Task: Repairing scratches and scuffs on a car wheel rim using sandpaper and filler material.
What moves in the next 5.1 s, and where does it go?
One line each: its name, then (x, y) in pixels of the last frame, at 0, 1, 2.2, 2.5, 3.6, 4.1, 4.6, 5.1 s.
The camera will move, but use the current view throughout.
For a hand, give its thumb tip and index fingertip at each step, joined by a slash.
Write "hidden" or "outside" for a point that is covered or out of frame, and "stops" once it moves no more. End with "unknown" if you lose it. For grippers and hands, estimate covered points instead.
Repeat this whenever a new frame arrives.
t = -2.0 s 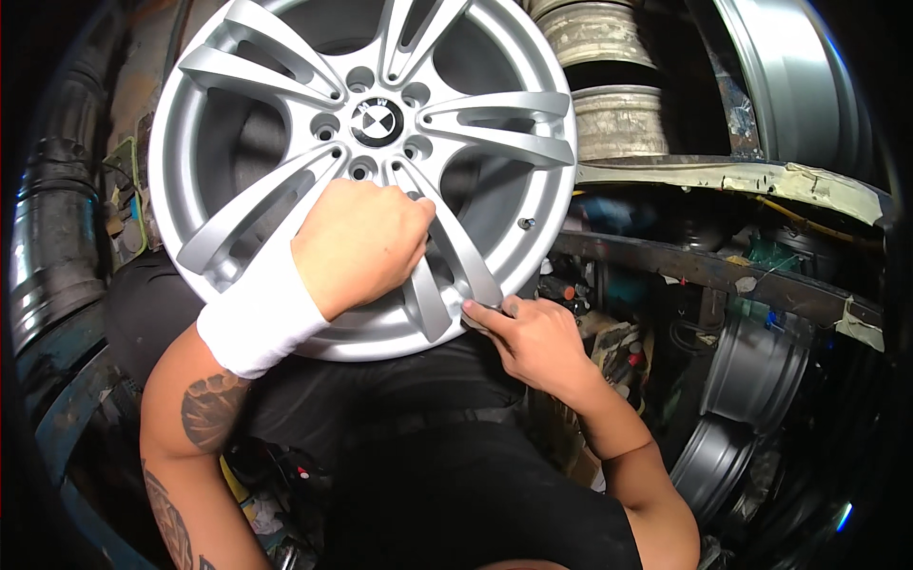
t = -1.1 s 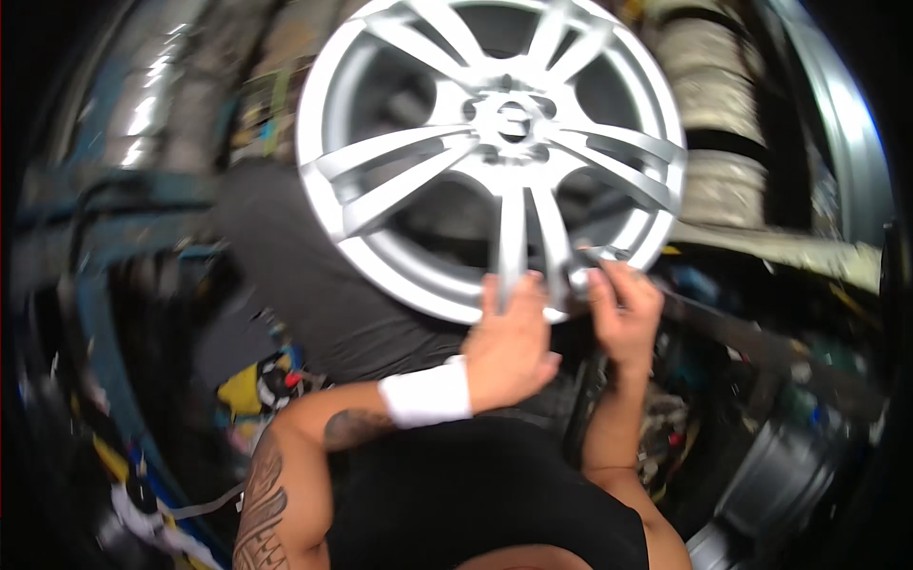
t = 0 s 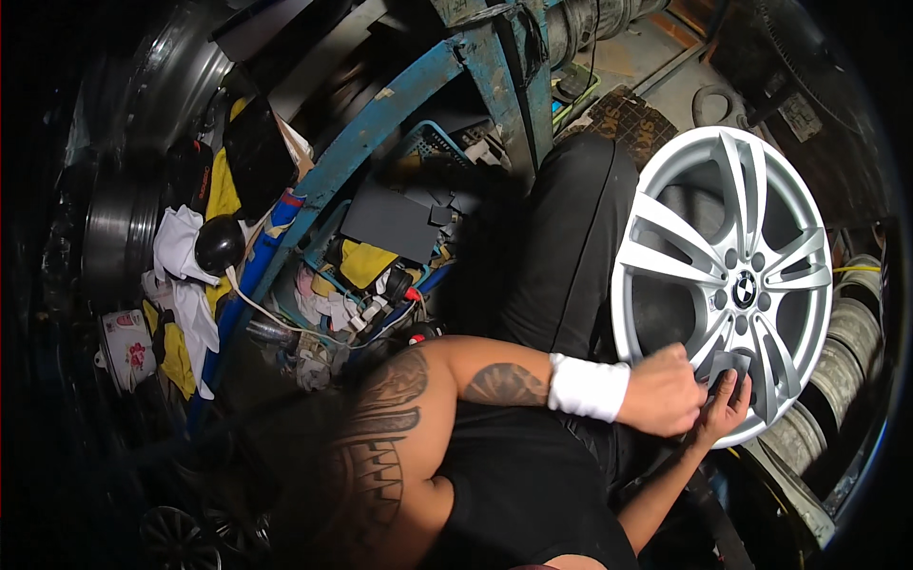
black bottle with red cap: (395, 284) (395, 284) (395, 284) (380, 271) (315, 305) stops
white cloth: hidden hidden (396, 253) (396, 253) (385, 257) (356, 262) (402, 231) (589, 325)
crumpled white rag: hidden hidden hidden hidden hidden hidden (362, 235) (593, 288)
large dark sandpaper sheet: (389, 221) (389, 221) (418, 208) stops
left hand: (688, 415)/(677, 401) (376, 252)/(355, 252) (383, 219)/(383, 202) (373, 243)/(331, 250) (395, 270)/(368, 233) (317, 236)/(330, 224) (370, 199)/(380, 196) (566, 252)/(569, 242)
right hand: (730, 368)/(729, 365) (656, 341)/(662, 326) (658, 342)/(660, 330) (661, 343)/(662, 332) (663, 344)/(662, 334) (658, 341)/(657, 332) (654, 338)/(652, 328) (576, 362)/(589, 286)

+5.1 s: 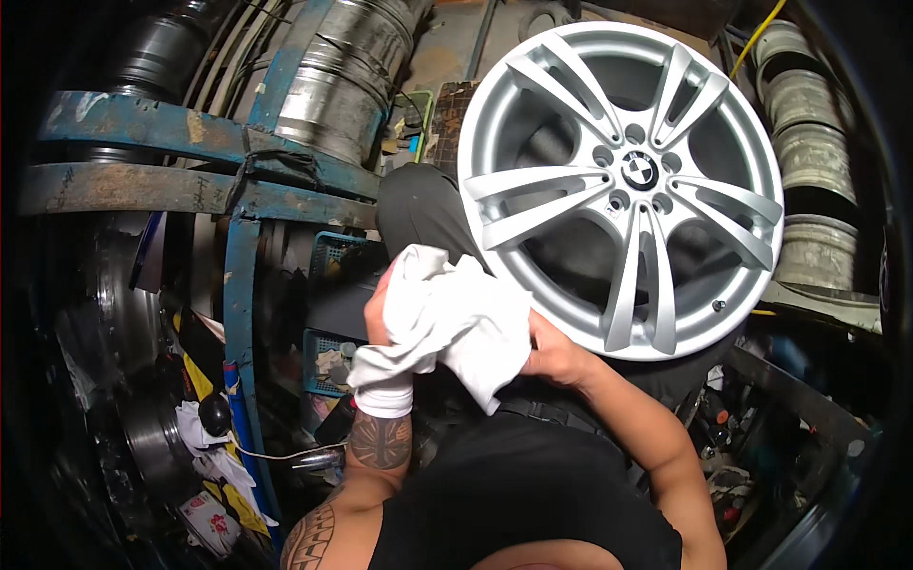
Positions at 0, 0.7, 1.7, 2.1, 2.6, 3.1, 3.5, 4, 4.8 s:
white cloth: (478, 325) (608, 278) (578, 288) (593, 317) (598, 299) (580, 304) (574, 316) (579, 305) (635, 305)
crumpled white rag: (404, 313) (474, 311) (486, 381) stops
left hand: (423, 281)/(428, 269) (472, 337)/(470, 271) (518, 300)/(507, 239) (567, 288)/(574, 280) (573, 268)/(594, 251) (559, 242)/(594, 245) (553, 238)/(578, 235) (562, 277)/(572, 232) (520, 324)/(538, 324)
right hand: (496, 359)/(480, 286) (673, 248)/(650, 223) (622, 276)/(599, 242) (635, 273)/(626, 238) (652, 269)/(661, 215) (595, 312)/(582, 284) (596, 334)/(571, 298) (615, 317)/(589, 292) (623, 293)/(621, 258)

